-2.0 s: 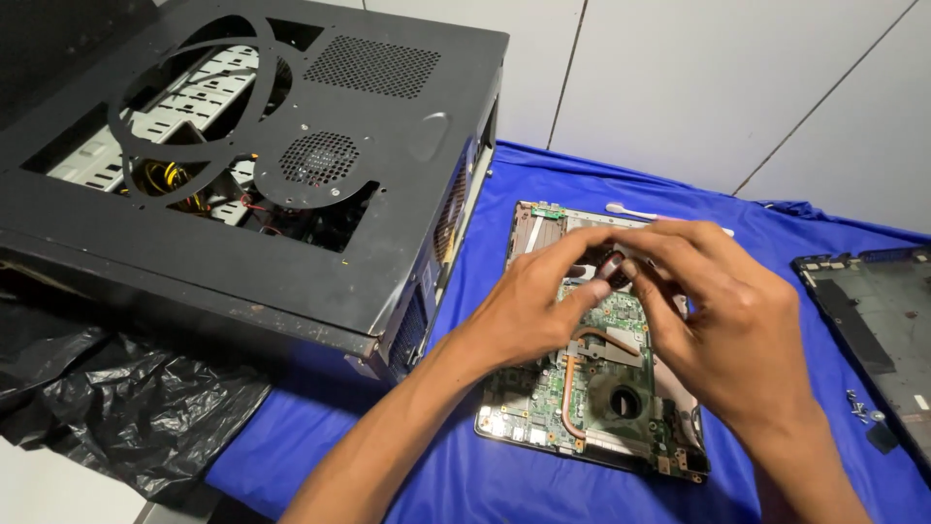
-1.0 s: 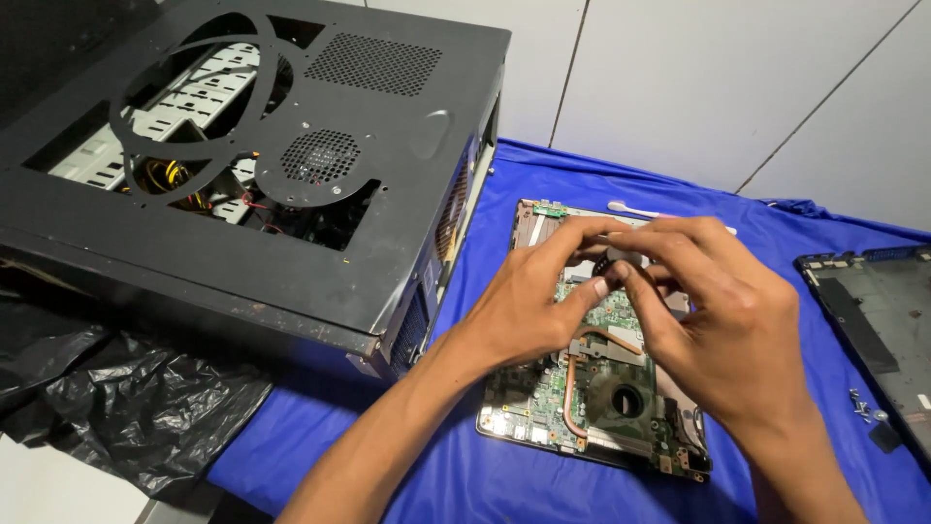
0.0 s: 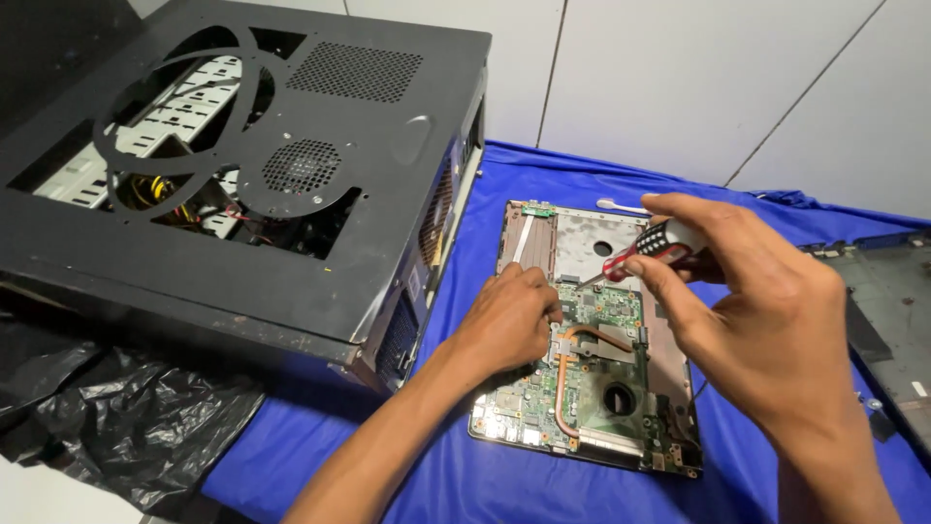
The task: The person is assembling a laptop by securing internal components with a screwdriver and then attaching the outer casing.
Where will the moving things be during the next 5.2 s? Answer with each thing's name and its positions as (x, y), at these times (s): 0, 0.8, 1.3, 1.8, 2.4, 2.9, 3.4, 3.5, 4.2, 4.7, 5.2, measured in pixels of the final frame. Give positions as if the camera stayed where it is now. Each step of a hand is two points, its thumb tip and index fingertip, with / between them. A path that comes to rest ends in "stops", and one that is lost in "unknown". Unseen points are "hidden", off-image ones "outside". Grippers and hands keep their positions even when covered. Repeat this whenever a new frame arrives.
flag-patterned screwdriver: (623, 266) (625, 279) (585, 333) (610, 339) (589, 325) (587, 329) (560, 341) (551, 340) (592, 297) (587, 298) (583, 293)
left hand: (530, 318)/(557, 320) (545, 325)/(554, 327) (536, 357)/(550, 328) stops
right hand: (626, 257)/(645, 205) (619, 278)/(643, 211) (595, 342)/(607, 275) (633, 325)/(655, 262) (608, 313)/(629, 254) (606, 324)/(628, 265) (581, 341)/(587, 280) (589, 349)/(578, 283) (610, 305)/(642, 235) (604, 302)/(632, 235) (597, 294)/(624, 223)

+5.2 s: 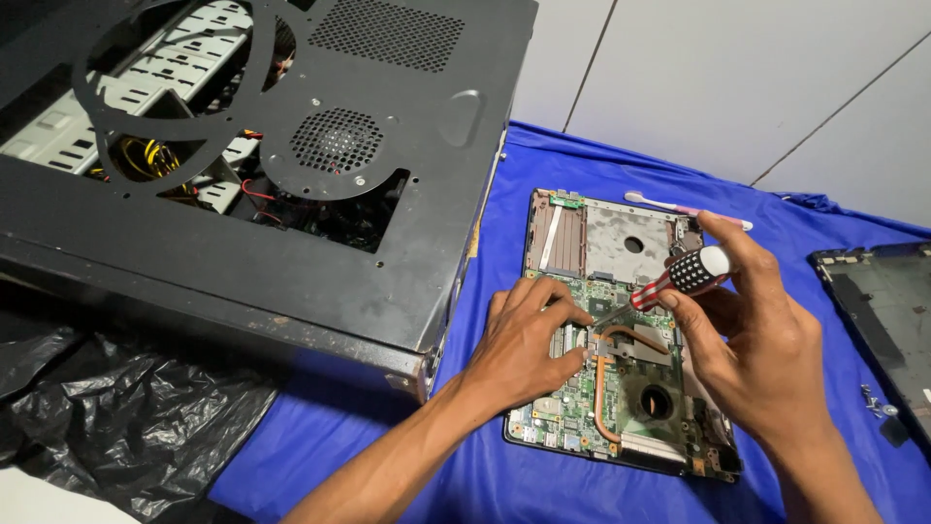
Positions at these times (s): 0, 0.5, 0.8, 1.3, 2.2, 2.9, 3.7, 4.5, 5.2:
flag-patterned screwdriver: (652, 294) (650, 290) (646, 291) (642, 287) (657, 275) (663, 281) (675, 283) (665, 284) (660, 281)
left hand: (582, 354)/(586, 323) (583, 354)/(586, 324) (582, 355)/(586, 324) (582, 355)/(585, 324) (639, 299)/(650, 256) (654, 301)/(658, 253) (668, 299)/(688, 278) (650, 294)/(688, 243) (654, 291)/(673, 245)
right hand: (666, 296)/(707, 222) (675, 277)/(694, 191) (689, 272)/(692, 188) (671, 267)/(669, 188) (645, 244)/(720, 267) (668, 267)/(671, 223) (681, 253)/(700, 243) (674, 252)/(705, 266) (699, 260)/(697, 223)

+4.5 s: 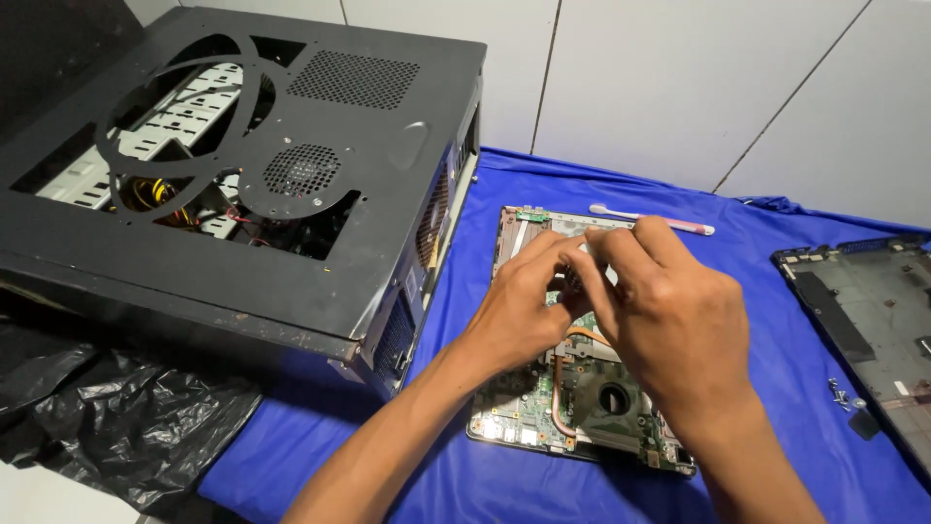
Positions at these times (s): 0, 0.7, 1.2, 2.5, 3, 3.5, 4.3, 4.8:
flag-patterned screwdriver: (579, 279) (573, 277) (576, 280) (737, 361) (722, 354) (721, 358) (717, 327) (590, 291)
left hand: (576, 291)/(601, 243) (580, 289)/(592, 246) (569, 289)/(581, 274) (546, 338)/(556, 330) (533, 338)/(559, 330) (546, 330)/(556, 327) (551, 347)/(547, 334) (550, 348)/(540, 317)
right hand: (575, 249)/(605, 260) (592, 254)/(585, 222) (576, 232)/(600, 238) (782, 338)/(798, 300) (762, 325)/(769, 299) (764, 325)/(768, 301) (764, 307)/(795, 269) (603, 287)/(632, 243)

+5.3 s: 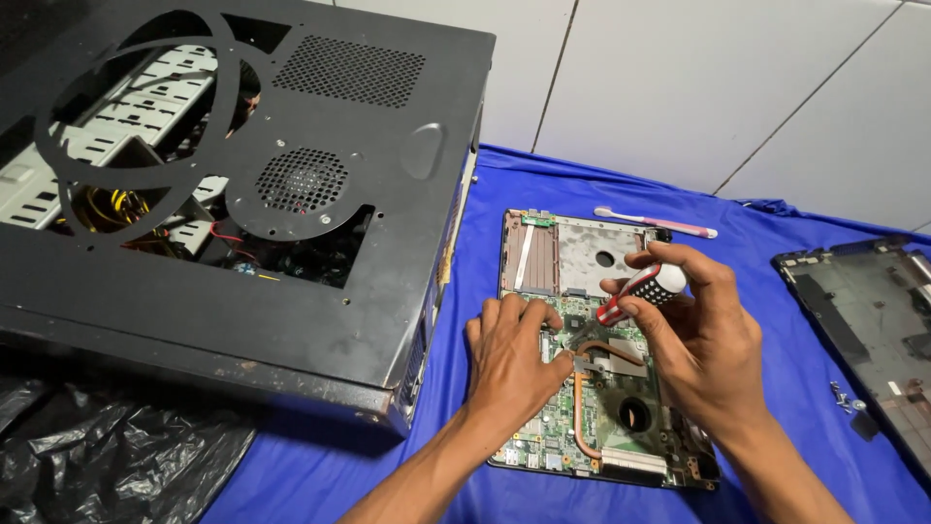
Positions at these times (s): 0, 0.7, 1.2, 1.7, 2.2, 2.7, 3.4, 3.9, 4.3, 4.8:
flag-patterned screwdriver: (618, 306) (609, 301) (604, 294) (598, 295) (598, 291) (601, 294) (599, 292) (800, 402) (803, 447) (812, 473)
left hand: (565, 357)/(554, 330) (564, 356)/(553, 332) (564, 355)/(553, 333) (562, 356)/(553, 332) (566, 354)/(553, 333) (564, 355)/(553, 332) (557, 359)/(563, 327) (543, 352)/(573, 343) (546, 354)/(574, 342) (576, 345)/(565, 344)
right hand: (625, 302)/(655, 257) (627, 293)/(649, 237) (637, 272)/(622, 215) (625, 278)/(607, 210) (633, 276)/(611, 197) (615, 276)/(610, 213) (586, 304)/(596, 239) (756, 389)/(782, 329) (769, 452)/(782, 397) (873, 452)/(882, 421)

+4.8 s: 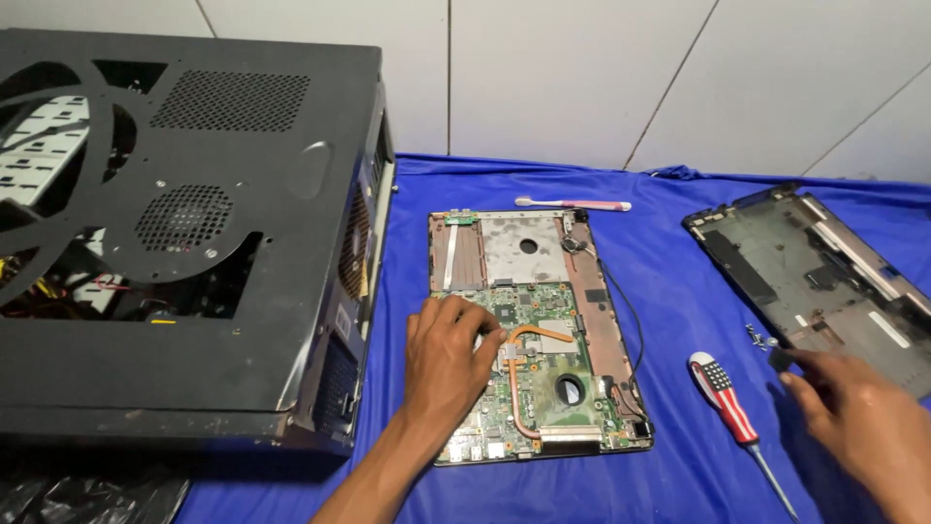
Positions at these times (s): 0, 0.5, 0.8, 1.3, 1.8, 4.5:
pink and white toothbrush: (573, 204) (573, 204) (573, 204) (639, 219) (647, 447) (510, 442)
left hand: (503, 333)/(492, 334) (499, 330)/(504, 325) (457, 309)/(455, 280) (444, 306)/(449, 279) (443, 310)/(446, 274) (443, 317)/(451, 278)
right hand: (789, 381)/(793, 351) (700, 319)/(699, 285) (633, 218)/(617, 177) (691, 230)/(688, 227) (697, 481)/(699, 485) (515, 510)/(520, 457)

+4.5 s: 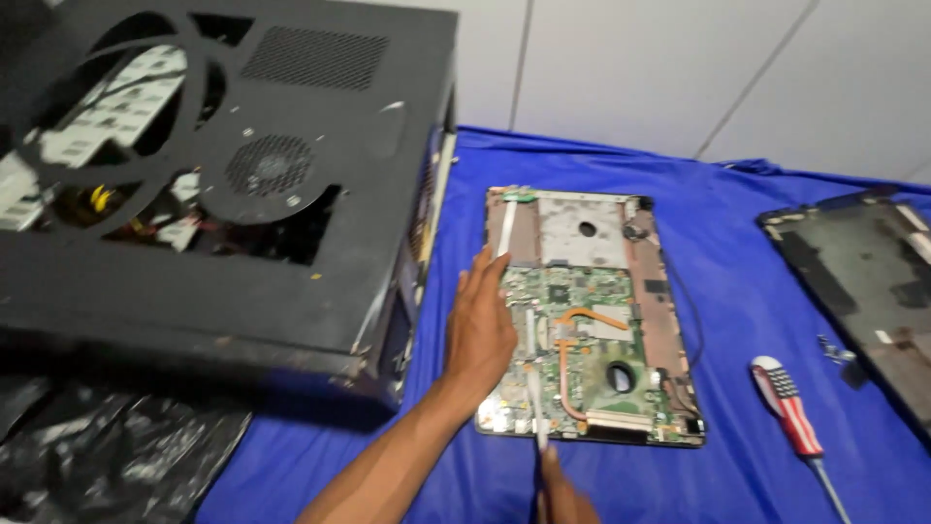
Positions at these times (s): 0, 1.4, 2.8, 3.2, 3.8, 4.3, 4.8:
pink and white toothbrush: (541, 429) (573, 352) (771, 250) (855, 372) outside outside outside
black laptop bottom cover: (867, 285) (867, 285) (867, 285) (867, 285) (903, 265) outside (864, 227)
left hand: (494, 296)/(506, 258) (472, 299)/(483, 248) (480, 292)/(484, 254) (510, 293)/(510, 249) (541, 284)/(540, 229) (635, 317)/(622, 237) (555, 286)/(560, 250)
right hand: (540, 496)/(550, 445) (638, 356)/(597, 348) (781, 285)/(795, 263) (867, 399)/(889, 382) unknown

